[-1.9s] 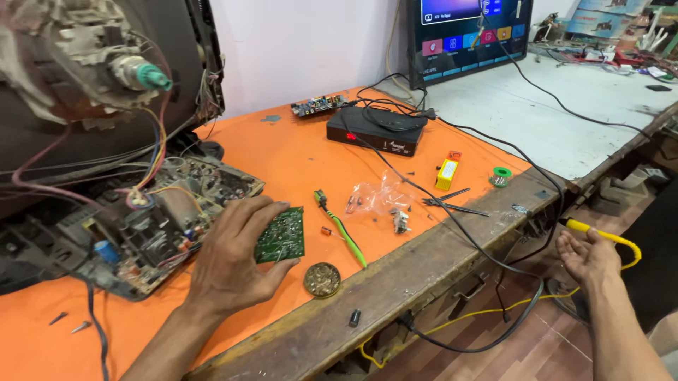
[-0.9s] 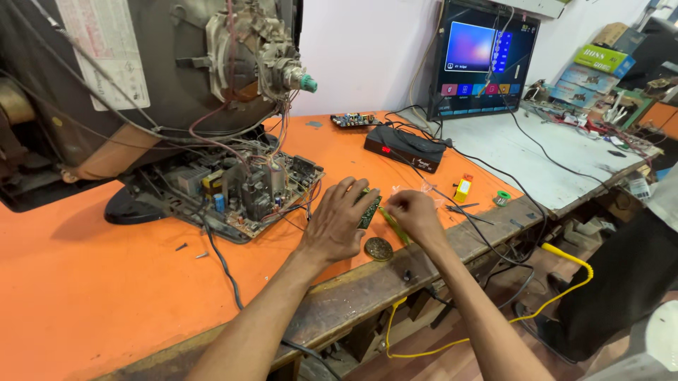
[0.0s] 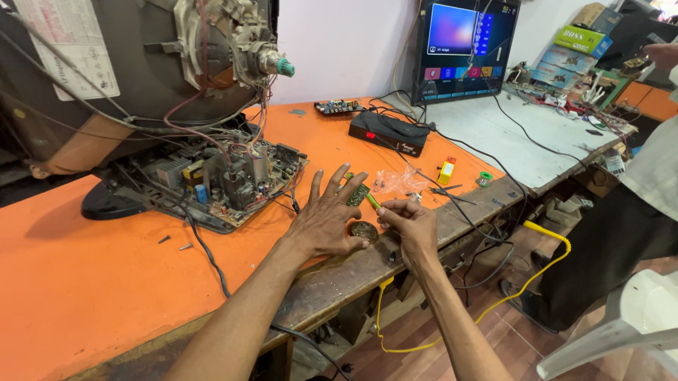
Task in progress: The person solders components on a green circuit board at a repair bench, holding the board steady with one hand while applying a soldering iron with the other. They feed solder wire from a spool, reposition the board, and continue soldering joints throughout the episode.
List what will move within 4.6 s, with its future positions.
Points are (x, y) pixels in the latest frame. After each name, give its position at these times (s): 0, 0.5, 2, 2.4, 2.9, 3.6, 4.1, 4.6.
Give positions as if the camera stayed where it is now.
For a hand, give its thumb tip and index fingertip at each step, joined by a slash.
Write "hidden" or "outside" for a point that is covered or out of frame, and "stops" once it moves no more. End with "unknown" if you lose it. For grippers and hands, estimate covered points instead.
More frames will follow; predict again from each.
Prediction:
green circuit board: (356, 193) (359, 196) (359, 195) (359, 189) (353, 204) (358, 210) (365, 206) (367, 206)
small red-brown capacitor: (379, 211) (382, 218) (396, 212) (402, 198) (402, 198) (400, 197) (401, 201) (403, 207)
left hand: (365, 249)/(351, 228) (365, 247)/(352, 231) (343, 213)/(361, 177) (359, 212)/(358, 188) (362, 208)/(352, 184) (367, 228)/(355, 185) (367, 226)/(366, 181) (366, 227)/(365, 179)
right hand: (383, 210)/(384, 205) (382, 217)/(383, 212) (396, 211)/(396, 207) (406, 197)/(396, 201) (403, 198)/(394, 199) (403, 197)/(397, 198) (407, 206)/(406, 197) (410, 208)/(410, 199)

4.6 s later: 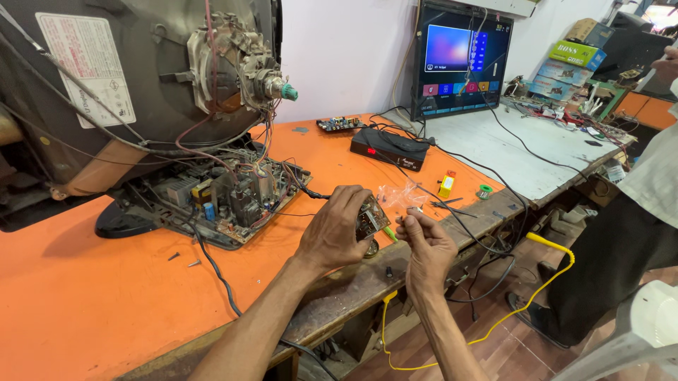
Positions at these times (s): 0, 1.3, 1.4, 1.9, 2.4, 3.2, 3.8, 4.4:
small red-brown capacitor: (404, 218) (385, 217) (383, 218) (382, 215) (379, 216) (382, 207) stops
left hand: (369, 239)/(366, 192) (364, 236)/(370, 189) (364, 235)/(369, 189) (365, 231)/(371, 189) (367, 225)/(370, 190) (367, 227)/(372, 188) (375, 234)/(374, 188) (376, 228)/(375, 192)
right hand: (411, 220)/(410, 210) (387, 222)/(392, 213) (384, 223)/(389, 214) (382, 221)/(387, 213) (379, 220)/(384, 212) (384, 212)/(392, 202) (386, 205)/(392, 202) (398, 207)/(404, 192)

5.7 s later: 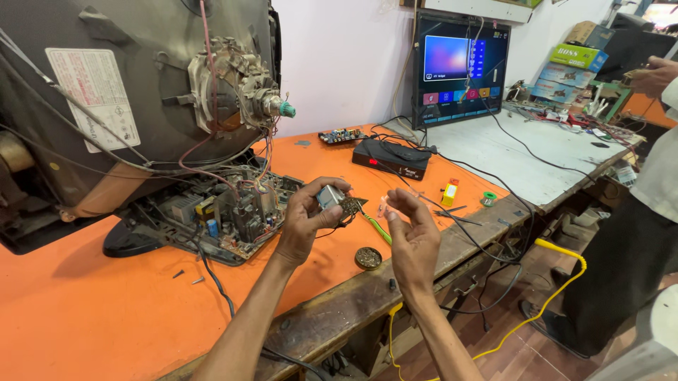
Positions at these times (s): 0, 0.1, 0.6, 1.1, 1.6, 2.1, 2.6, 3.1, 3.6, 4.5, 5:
green circuit board: (341, 205) (340, 208) (346, 220) (364, 239) (365, 243) (360, 231) (351, 228) (344, 231) (345, 232) stops
small red-brown capacitor: (370, 209) (371, 212) (375, 222) (379, 231) (379, 229) (379, 228) hidden hidden hidden hidden hidden
left hand: (340, 208)/(345, 191) (333, 208)/(342, 190) (354, 248)/(354, 196) (368, 263)/(367, 224) (370, 262)/(372, 229) (372, 248)/(372, 216) (354, 209)/(360, 199) (349, 206)/(358, 212) (349, 207)/(357, 210) (354, 211)/(358, 215) (356, 212)/(360, 214)
right hand: (391, 211)/(397, 191) (380, 216)/(386, 193) (384, 221)/(386, 200) (389, 234)/(384, 219) (392, 236)/(385, 217) (389, 236)/(386, 217) (372, 239)/(371, 225) (365, 244)/(363, 223) (365, 244)/(360, 229) (371, 235)/(361, 230) (371, 232)/(364, 233)

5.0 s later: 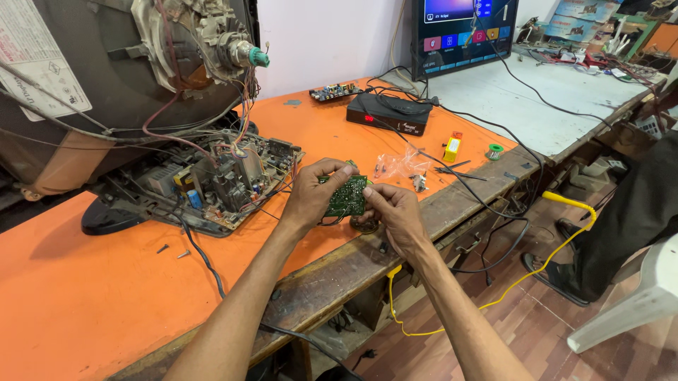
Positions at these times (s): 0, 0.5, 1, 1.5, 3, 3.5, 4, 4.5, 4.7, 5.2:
left hand: (349, 170)/(354, 173) (348, 171)/(353, 174) (360, 184)/(348, 163) (360, 195)/(347, 171) (354, 191)/(342, 174) (356, 191)/(341, 176) (357, 194)/(343, 179) (357, 195)/(342, 179) stops
right hand: (368, 191)/(360, 193) (365, 194)/(358, 195) (369, 189)/(362, 197) (368, 191)/(360, 196) (370, 196)/(360, 196) (359, 205)/(357, 197) stops

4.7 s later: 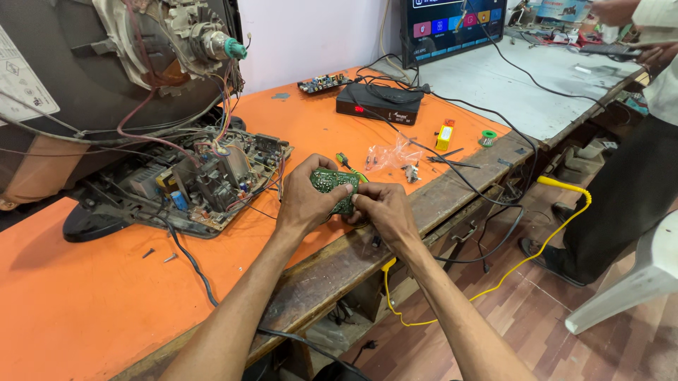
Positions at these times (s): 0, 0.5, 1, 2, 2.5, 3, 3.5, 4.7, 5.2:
green circuit board: (335, 190) (330, 188) (329, 187) (332, 188) (331, 189) (331, 190) (331, 191) (328, 190) (319, 184)
left hand: (348, 189)/(332, 173) (350, 192)/(327, 173) (345, 195)/(328, 170) (342, 193)/(332, 172) (341, 199)/(332, 172) (341, 187)/(329, 171) (341, 185)/(328, 174) (332, 177)/(326, 173) (321, 172)/(316, 171)
right hand: (355, 197)/(345, 196) (350, 198)/(343, 190) (350, 197)/(343, 190) (355, 197)/(345, 190) (354, 198)/(346, 191) (353, 199)/(345, 191) (351, 197)/(346, 196) (347, 194)/(342, 194) (379, 187)/(377, 175)

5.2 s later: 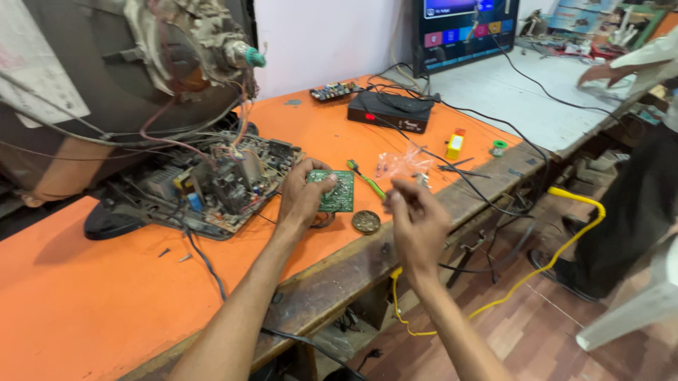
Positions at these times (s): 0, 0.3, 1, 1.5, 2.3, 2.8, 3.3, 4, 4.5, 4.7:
green solder wire spool: (498, 148) (498, 148) (498, 148) (498, 148) (497, 146) (491, 126) (345, 175) (332, 174) (332, 178) (337, 181)
left hand: (334, 178)/(329, 177) (327, 176)/(321, 174) (327, 177)/(321, 177) (333, 178)/(328, 175) (335, 182)/(331, 166) (340, 188)/(346, 184) (343, 198)/(335, 178) (330, 176)/(335, 174) (329, 177)/(336, 182) (333, 182)/(338, 186)
right hand: (391, 195)/(390, 183) (316, 377)/(304, 359) unknown

